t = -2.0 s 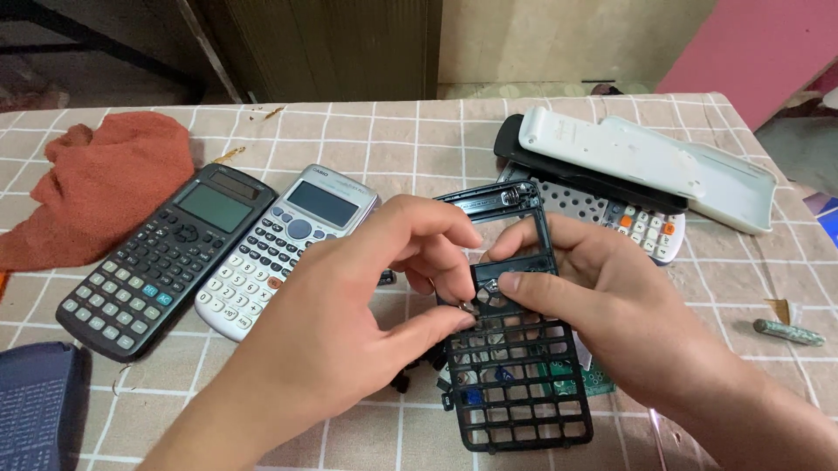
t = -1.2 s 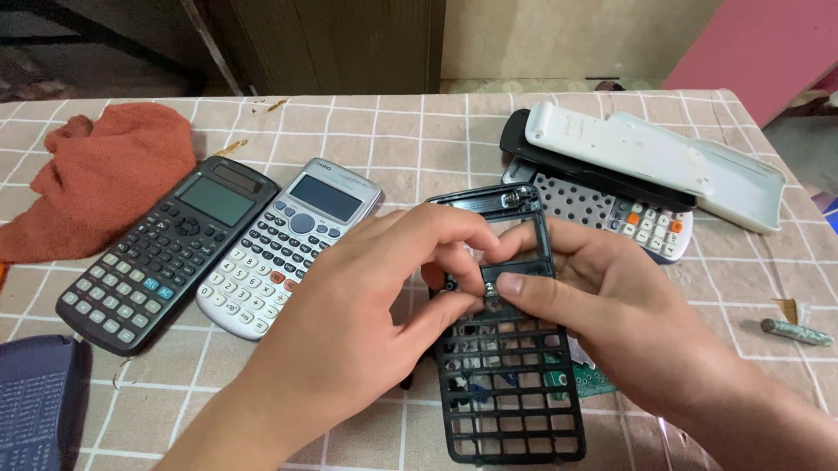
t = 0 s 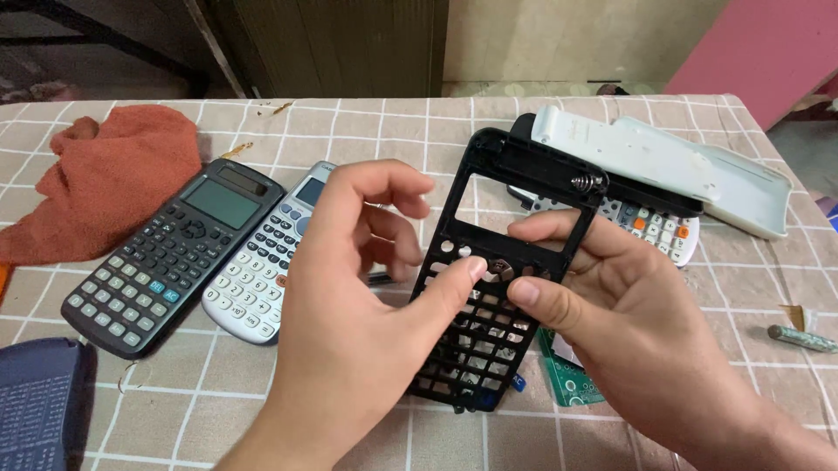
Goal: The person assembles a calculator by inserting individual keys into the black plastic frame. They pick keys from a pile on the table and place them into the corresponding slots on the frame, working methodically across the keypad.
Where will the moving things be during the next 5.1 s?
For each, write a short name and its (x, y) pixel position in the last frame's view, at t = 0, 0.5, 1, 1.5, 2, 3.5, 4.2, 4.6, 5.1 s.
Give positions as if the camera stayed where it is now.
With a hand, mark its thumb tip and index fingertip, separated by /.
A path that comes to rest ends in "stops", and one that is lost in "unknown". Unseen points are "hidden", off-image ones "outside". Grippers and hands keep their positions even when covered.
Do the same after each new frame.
black calculator frame: (498, 277) (510, 294) (513, 301) (509, 300) (497, 319) (412, 268) (408, 272) (399, 265) (398, 264)
silver arrow key: hidden hidden hidden hidden (485, 310) (377, 240) (378, 245) (370, 239) (371, 239)
left hand: (476, 266)/(432, 192) (492, 288)/(466, 208) (496, 305)/(496, 238) (489, 301)/(489, 243) (477, 258)/(466, 205) (322, 151)/(325, 118) (324, 157)/(326, 120) (316, 151)/(312, 112) (318, 150)/(317, 117)
right hand: (517, 287)/(512, 234) (520, 288)/(516, 255) (523, 294)/(522, 258) (519, 294)/(520, 260) (537, 259)/(507, 251) (421, 416)/(377, 379) (450, 410)/(420, 379) (449, 385)/(428, 354) (492, 306)/(494, 256)

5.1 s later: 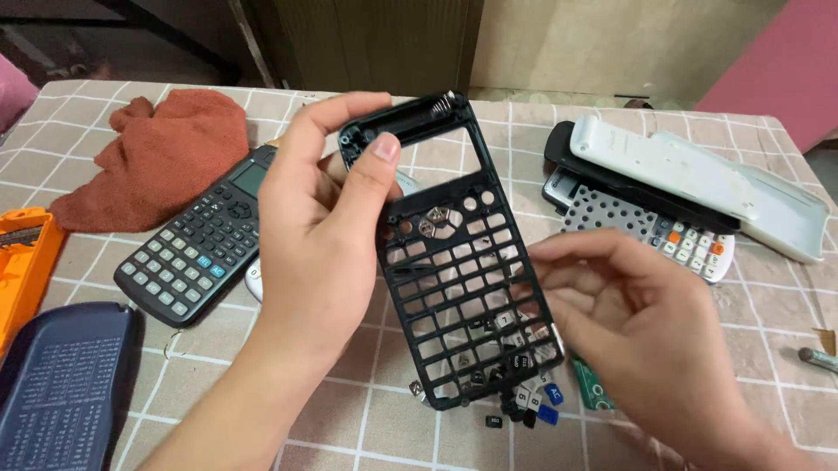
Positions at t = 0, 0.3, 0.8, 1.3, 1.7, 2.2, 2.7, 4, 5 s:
black calculator frame: (450, 254) (477, 277) (495, 303) (511, 310) (508, 307) (511, 308) (513, 310) (509, 318) (502, 309)
silver arrow key: (427, 228) (458, 257) (481, 286) (497, 292) (495, 289) (497, 295) (499, 298) (495, 305) (491, 296)
small silver round key: hidden (551, 263) (552, 267) (556, 264) (558, 270) (561, 276) (564, 284) (561, 297) (540, 260)
left hand: (387, 139)/(386, 109) (434, 173)/(437, 139) (472, 204)/(480, 171) (480, 213)/(487, 174) (478, 209)/(484, 169) (488, 215)/(494, 175) (492, 220)/(497, 178) (498, 226)/(508, 184) (490, 216)/(498, 174)
right hand: (531, 304)/(536, 256) (565, 258)/(583, 244) (560, 273)/(591, 253) (560, 270)/(585, 235) (561, 268)/(556, 240) (568, 276)/(564, 244) (586, 266)/(562, 245) (575, 274)/(535, 250) (556, 287)/(537, 258)

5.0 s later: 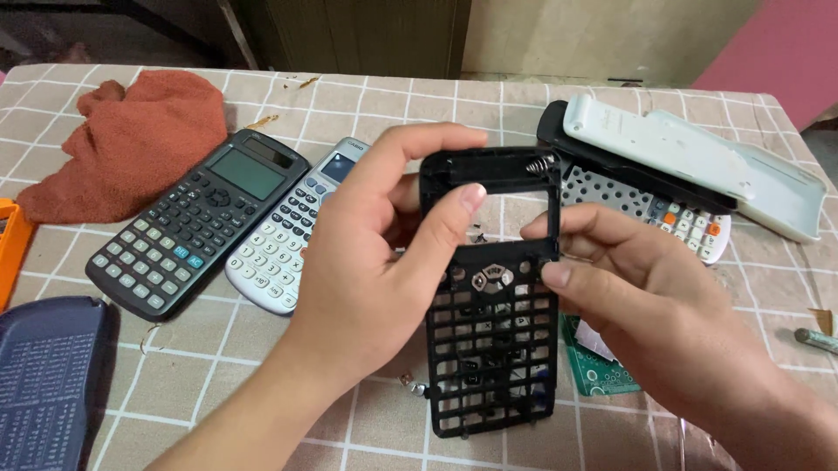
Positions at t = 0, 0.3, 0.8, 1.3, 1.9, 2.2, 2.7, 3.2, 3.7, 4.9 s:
black calculator frame: (491, 294) (474, 270) (553, 194) (556, 194) (527, 215) (517, 226) (513, 228) (512, 231) (510, 234) (562, 199)
silver arrow key: (479, 281) (460, 254) (536, 165) (538, 166) (508, 192) (495, 204) (490, 207) (491, 210) (489, 213) (546, 170)
small silver round key: (530, 243) (523, 231) (597, 157) (599, 160) (573, 177) (560, 187) (557, 190) (556, 195) (554, 199) (610, 166)
small silver round key: hidden hidden (453, 349) (452, 351) (459, 196) (464, 208) (461, 199) (457, 204) (456, 208) (510, 163)
left hand: (476, 195)/(484, 150) (439, 164)/(443, 121) (454, 208)/(444, 208) (437, 347)/(455, 362) (459, 205)/(449, 205) (459, 207)/(461, 209) (453, 198)/(454, 209) (450, 199)/(438, 194) (455, 206)/(432, 177) (395, 364)/(423, 366)
right hand: (548, 271)/(528, 241) (516, 306)/(484, 301) (585, 219)/(563, 223) (592, 215)/(575, 229) (562, 238)/(550, 244) (551, 249)/(539, 255) (547, 255)/(535, 256) (541, 261)/(521, 247) (542, 266)/(522, 253) (590, 221)/(582, 229)

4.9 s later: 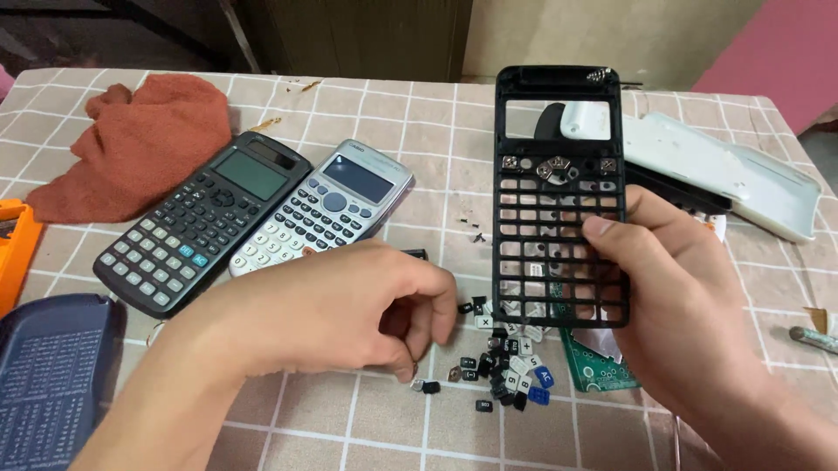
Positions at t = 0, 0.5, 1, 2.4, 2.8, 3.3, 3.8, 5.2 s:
black calculator frame: (560, 199) (544, 210) (524, 226) (515, 236) (562, 201) (542, 214) (530, 224) (485, 259)
silver arrow key: (545, 170) (527, 186) (507, 204) (494, 212) (548, 169) (524, 188) (510, 199) hidden
small silver round key: (608, 166) (591, 176) (570, 193) (559, 195) (612, 167) (587, 179) (575, 186) (523, 219)
small silver round key: (509, 164) (491, 181) (473, 200) hidden (515, 163) (489, 181) (476, 195) hidden
small silver round key: (411, 372) (432, 310) (457, 238) (481, 198) (532, 163) (507, 182) (494, 192) hidden
silver arrow key: (418, 385) (418, 385) (418, 385) (418, 385) (418, 385) (435, 366) hidden (493, 233)
left hand: (397, 359)/(425, 360) (419, 347)/(430, 372) (456, 241)/(451, 249) (469, 203)/(467, 197) (412, 407)/(430, 359) (422, 362)/(425, 369) (433, 254)/(424, 261) (479, 221)/(503, 201)
right hand: (589, 220)/(580, 228) (573, 229)/(569, 239) (555, 251)/(552, 260) (545, 258)/(545, 267) (593, 220)/(578, 226) (571, 234)/(564, 244) (560, 246)/(556, 256) (522, 288)/(508, 282)

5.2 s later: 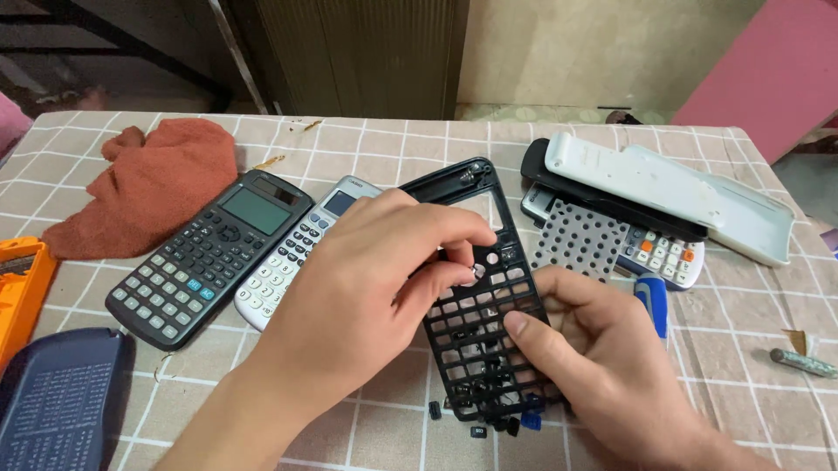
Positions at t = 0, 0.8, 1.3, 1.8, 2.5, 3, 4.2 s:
black calculator frame: (474, 290) (473, 295) (472, 297) (473, 299) (475, 300) (476, 297) (562, 223)
small silver round key: (508, 253) (504, 259) (502, 260) (503, 259) (504, 257) hidden (606, 197)
silver arrow key: (477, 271) (485, 266) hidden hidden hidden hidden (575, 198)
left hand: (464, 260)/(484, 243) (463, 268)/(498, 236) (465, 279)/(505, 248) (465, 274)/(510, 257) (465, 281)/(516, 232) (461, 272)/(506, 210) (450, 429)/(445, 392)
right hand: (509, 317)/(496, 312) (506, 324)/(496, 318) (505, 325)/(494, 315) (504, 326)/(494, 316) (507, 319)/(492, 312) (508, 317)/(501, 317) (592, 242)/(577, 243)

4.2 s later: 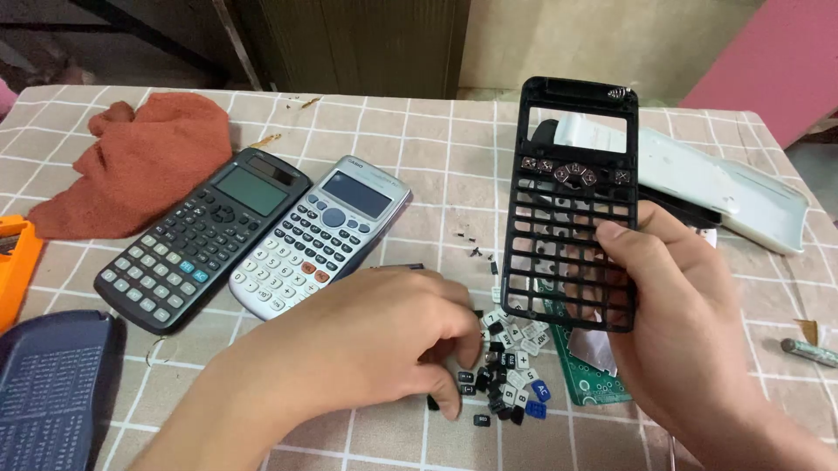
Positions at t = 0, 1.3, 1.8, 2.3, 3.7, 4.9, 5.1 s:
black calculator frame: (574, 205) (510, 251) (500, 252) (492, 255) (490, 256) (573, 203) (565, 208)
silver arrow key: (562, 174) (492, 229) hidden hidden hidden (562, 175) (554, 180)
small silver round key: (622, 178) (553, 215) (546, 219) (534, 231) (535, 231) (625, 178) (619, 181)
small silver round key: (546, 166) (474, 224) hidden hidden hidden (545, 165) (536, 172)
silver arrow key: (589, 178) (519, 225) (511, 230) (500, 239) (499, 239) (590, 179) (582, 184)
silver arrow key: hidden (460, 225) (490, 249) (494, 249) (485, 243) (576, 184) (567, 190)
left hand: (452, 417)/(448, 380) (452, 229)/(460, 217) (476, 237)/(494, 241) (498, 251)/(498, 245) (480, 239)/(480, 236) (489, 360)/(499, 365) (484, 362)/(492, 355)
right hand: (605, 225)/(589, 226) (543, 275)/(540, 285) (530, 283)/(527, 283) (515, 305)/(509, 290) (516, 304)/(511, 292) (602, 231)/(590, 231) (596, 235)/(587, 237)

